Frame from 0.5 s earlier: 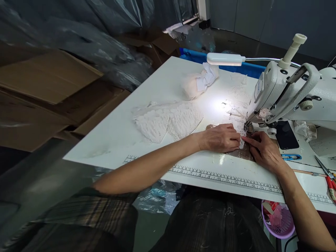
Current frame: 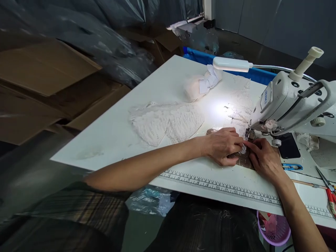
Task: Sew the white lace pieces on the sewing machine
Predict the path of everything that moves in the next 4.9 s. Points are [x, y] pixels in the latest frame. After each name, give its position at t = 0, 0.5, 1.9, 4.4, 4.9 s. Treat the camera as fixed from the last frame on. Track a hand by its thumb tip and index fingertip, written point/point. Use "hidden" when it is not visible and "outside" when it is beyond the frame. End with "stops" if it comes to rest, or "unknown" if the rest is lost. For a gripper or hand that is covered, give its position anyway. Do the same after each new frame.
white lace piece: [241, 132] [240, 130] [239, 122] [224, 129] [231, 123]
left hand: [237, 158]/[236, 153] [238, 156]/[240, 147] [241, 150]/[246, 135] [224, 122]/[230, 119] [227, 113]/[229, 112]
right hand: [251, 151]/[243, 141] [250, 150]/[243, 139] [264, 137]/[258, 144] unknown

